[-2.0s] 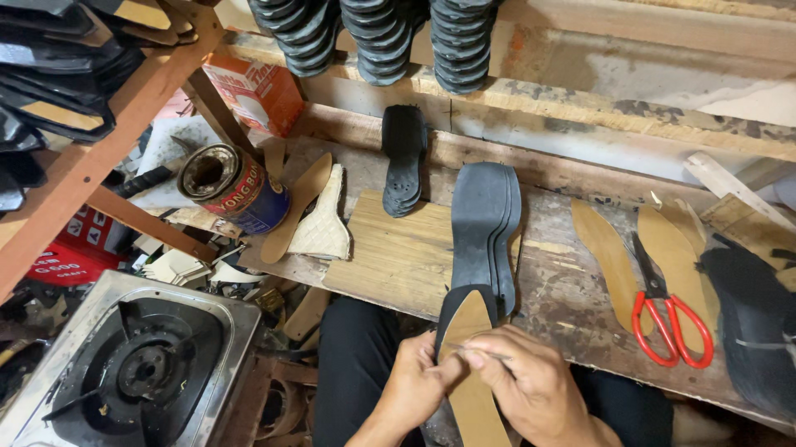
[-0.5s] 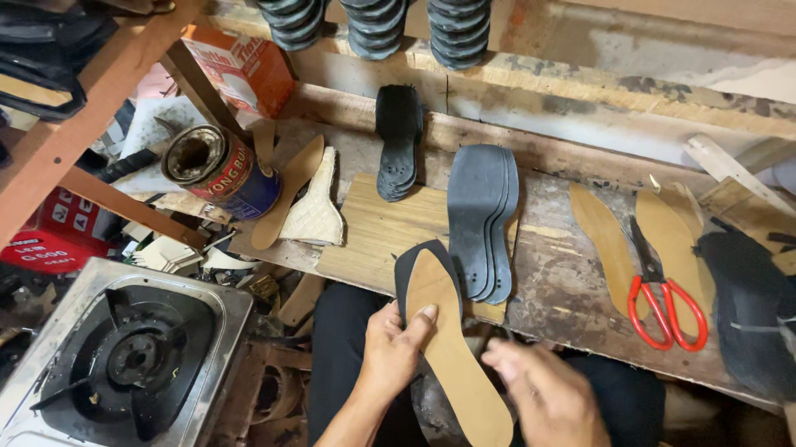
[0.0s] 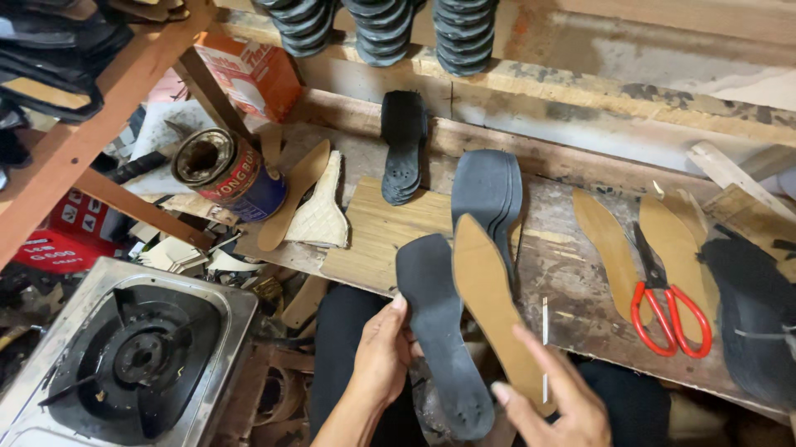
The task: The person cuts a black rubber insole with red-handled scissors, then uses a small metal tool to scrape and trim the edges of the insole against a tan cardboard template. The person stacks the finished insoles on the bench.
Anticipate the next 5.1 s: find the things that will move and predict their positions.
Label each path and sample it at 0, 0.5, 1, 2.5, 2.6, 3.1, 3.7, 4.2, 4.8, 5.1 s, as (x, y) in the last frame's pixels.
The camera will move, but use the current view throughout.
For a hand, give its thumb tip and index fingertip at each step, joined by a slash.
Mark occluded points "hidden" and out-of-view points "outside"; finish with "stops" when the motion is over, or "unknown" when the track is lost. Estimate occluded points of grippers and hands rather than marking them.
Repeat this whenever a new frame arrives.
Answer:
tan cardboard insole template: (502, 313) (515, 302) (499, 301) (452, 361) (451, 363) (451, 360) (449, 360) (449, 362) stops
thin metal tool: (545, 350) (557, 334) (546, 346) (519, 394) stops
black rubber insole: (442, 333) (445, 335) (447, 334) (444, 353) (444, 355) (444, 352) (442, 352) (443, 354) stops
left hand: (401, 300)/(428, 297) (418, 311)/(433, 308) (420, 314)/(426, 309) (419, 313)/(422, 303) (419, 312)/(420, 305) (420, 315)/(420, 303) (419, 314)/(418, 301) (410, 306)/(419, 301) (420, 316)/(421, 301) (419, 314)/(422, 298)
right hand: (502, 389)/(521, 333) (510, 366)/(536, 315) (500, 383)/(522, 330) (497, 422)/(502, 390) (496, 422)/(501, 390) (496, 428)/(500, 388) (496, 429)/(498, 390) (497, 431)/(499, 391) stops

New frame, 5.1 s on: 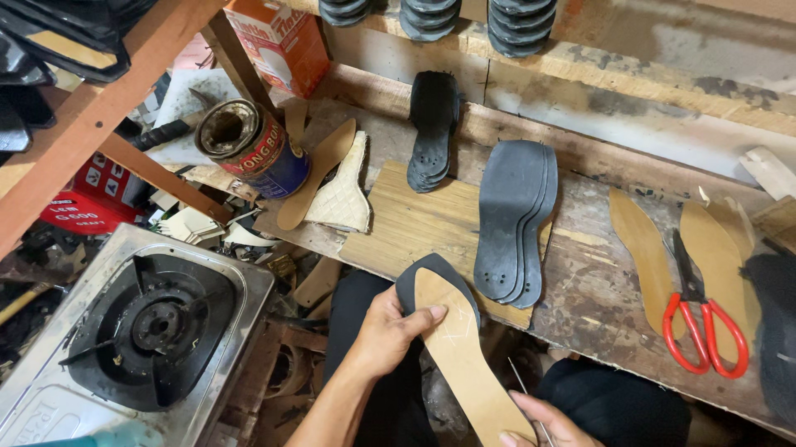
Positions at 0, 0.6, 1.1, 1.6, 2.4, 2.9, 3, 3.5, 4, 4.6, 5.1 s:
tan cardboard insole template: (466, 365) (467, 363) (467, 362) (466, 366) (472, 393) (463, 386) (470, 385) (471, 383) (481, 398) (482, 400) (471, 382)
thin metal tool: (530, 401) (532, 401) (531, 401) (525, 403) (518, 332) (514, 331) (513, 331) (522, 333) (532, 335) (534, 345) (556, 390)
black rubber insole: (460, 354) (461, 353) (462, 352) (462, 356) (472, 383) (463, 378) (468, 375) (469, 373) (479, 388) (481, 392) (468, 373)
left hand: (440, 310)/(443, 293) (446, 309)/(409, 255) (446, 309)/(390, 253) (448, 315)/(443, 282) (468, 356)/(477, 316) (460, 343)/(466, 307) (467, 340)/(472, 303) (466, 330)/(469, 293) (479, 351)/(488, 315) (482, 357)/(492, 320) (463, 332)/(467, 299)
right hand: (508, 435)/(514, 397) (507, 436)/(514, 396) (507, 433)/(513, 392) (505, 437)/(506, 390) (508, 334)/(508, 313) (508, 355)/(507, 335) (514, 349)/(514, 331) (519, 365)/(515, 351) (523, 338)/(521, 322) (523, 350)/(524, 334) (533, 392)/(529, 367)

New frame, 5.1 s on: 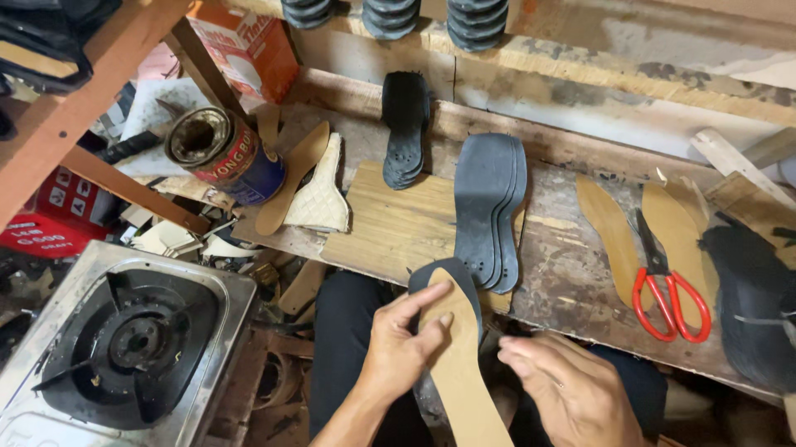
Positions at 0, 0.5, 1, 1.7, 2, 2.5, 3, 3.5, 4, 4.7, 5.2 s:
tan cardboard insole template: (458, 366) (482, 343) (540, 320) (597, 268) (597, 254) (534, 273) (453, 316) (438, 316) (441, 318) (444, 323) (447, 325)
thin metal tool: (537, 364) (509, 345) (582, 356) (612, 289) (615, 278) (562, 308) (501, 310) hidden hidden hidden (537, 381)
black rubber insole: (454, 358) (454, 337) (467, 340) (567, 258) stops
black rubber insole: (480, 214) (480, 214) (480, 214) (480, 214) (484, 212) (447, 272) (445, 308) (437, 309) (439, 311) (439, 315) (442, 318)
left hand: (447, 319)/(448, 287) (420, 297)/(424, 269) (416, 294)/(398, 256) (465, 256)/(446, 218) (499, 250)/(477, 198) (455, 283)/(456, 260) (435, 290)/(432, 274) (419, 285)/(422, 274) (416, 286)/(420, 276) (425, 293)/(423, 279) (423, 291)/(423, 282)
right hand: (516, 368)/(511, 345) (482, 412)/(501, 351) (533, 401)/(557, 339) (562, 310)/(598, 275) (573, 297)/(608, 264) (512, 339)/(546, 296) (478, 370)/(490, 320) (502, 365)/(496, 357) (504, 370)/(498, 358) (513, 370)/(502, 360) (514, 374)/(503, 364)

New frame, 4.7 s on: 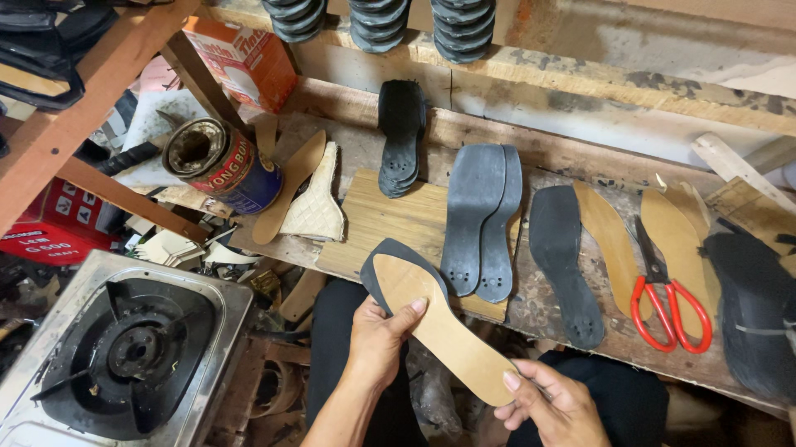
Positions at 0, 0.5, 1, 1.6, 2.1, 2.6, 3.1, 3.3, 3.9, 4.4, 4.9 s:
tan cardboard insole template: (442, 332) (444, 334) (444, 334) (445, 331) (446, 331) (446, 333) (473, 374) (473, 379) (471, 382) (460, 372) (472, 385)
thin metal tool: hidden (537, 390) (534, 391) hidden hidden hidden (505, 352) (479, 357) (504, 322) (511, 345) (480, 363)
black rubber insole: (437, 324) (439, 326) (439, 326) (439, 324) (439, 324) (439, 326) (470, 367) (473, 372) (469, 375) (457, 365) (470, 378)
left hand: (420, 302)/(419, 288) (419, 300)/(420, 291) (422, 298)/(421, 285) (420, 296)/(421, 286) (423, 293)/(426, 283) (424, 293)/(431, 286) (469, 340)/(477, 333) (472, 355)/(479, 341) (475, 349)/(482, 345) (457, 336)/(465, 329) (472, 355)/(481, 347)
right hand: (512, 379)/(501, 369) (513, 383)/(502, 373) (508, 389)/(501, 376) (510, 388)/(503, 374) (503, 385)/(497, 378) (501, 394)/(493, 383) (495, 357)/(484, 341) (470, 361)/(465, 352) (497, 321)/(493, 303) (504, 355)/(498, 341) (478, 368)/(474, 356)

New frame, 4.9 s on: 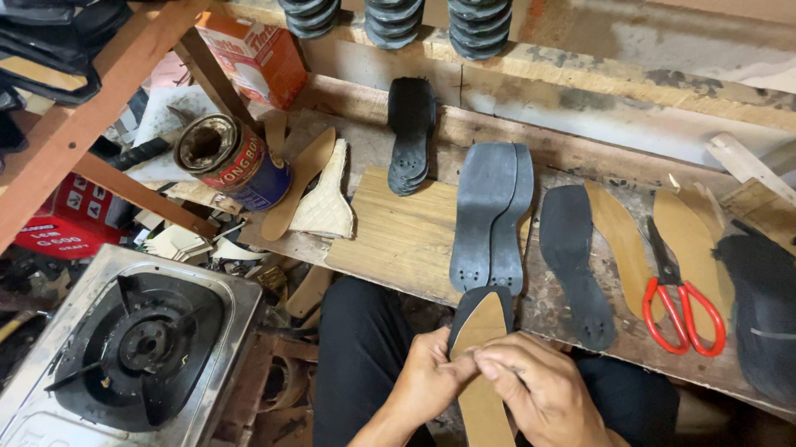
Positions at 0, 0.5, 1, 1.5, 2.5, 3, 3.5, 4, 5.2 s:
tan cardboard insole template: (480, 382) (481, 383) (482, 383) (485, 384) (469, 366) (491, 327) (486, 328) (465, 325) (458, 314)
thin metal tool: (490, 360) (510, 338) (532, 315) (537, 317) (518, 361) (538, 355) (527, 339) (498, 338) hidden
black rubber insole: (479, 375) (479, 376) (480, 376) (483, 377) (465, 358) (456, 341) (449, 328) (454, 318) (432, 334)
left hand: (481, 352)/(490, 344) (484, 353)/(492, 348) (485, 354)/(493, 352) (488, 355)/(495, 352) (463, 328)/(468, 323) (415, 297)/(446, 306) (405, 294)/(447, 295) (445, 310)/(457, 292) (416, 298)/(432, 307)
right hand: (488, 365)/(484, 353) (498, 345)/(497, 334) (526, 314)/(526, 302) (535, 318)/(533, 308) (525, 375)/(519, 362) (510, 395)/(524, 346) (502, 396)/(516, 355) (490, 397)/(495, 358) (631, 312)/(625, 305)

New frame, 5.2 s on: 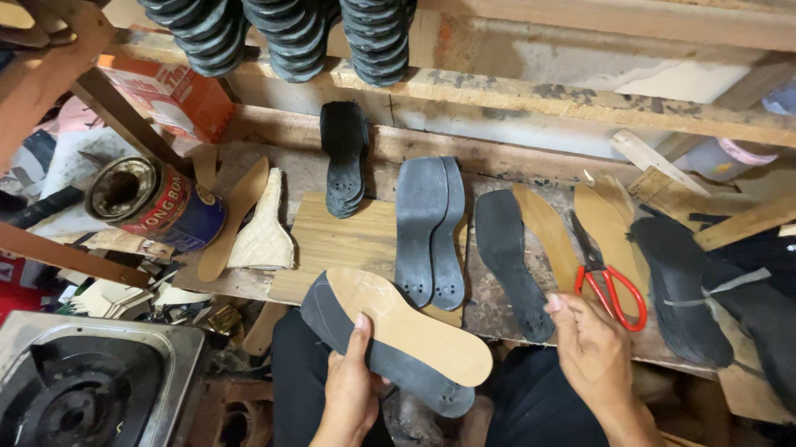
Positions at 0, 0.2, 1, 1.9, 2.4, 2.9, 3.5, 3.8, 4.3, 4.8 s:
tan cardboard insole template: (408, 328) (410, 322) (420, 327) (533, 256) (537, 250) (419, 274) (404, 334) (404, 338) (395, 342) (397, 342)
thin metal tool: hidden hidden hidden (554, 302) (563, 282) (452, 310) (467, 346) (476, 362) stops
black rubber insole: (383, 353) (386, 348) (392, 347) (508, 253) (509, 263) stops
black rubber insole: (418, 232) (418, 232) (418, 232) (418, 232) (418, 232) (408, 276) (394, 326) (397, 330) (390, 334) (391, 334)
left hand: (363, 319)/(383, 325) (365, 313)/(383, 326) (377, 311)/(396, 338) (386, 285)/(388, 273) (415, 253)/(377, 217) (414, 307)/(411, 285) (381, 308)/(377, 294) (375, 315)/(372, 296) (363, 313)/(366, 299) (366, 316)/(366, 300)
right hand: (561, 302)/(556, 297) (562, 317)/(550, 314) (465, 391)/(463, 382) (520, 312)/(543, 283) (527, 303)/(551, 270) (434, 345)/(443, 301) (444, 400)/(453, 346) (466, 385)/(466, 359) (456, 391)/(461, 364) (459, 392)/(462, 367)

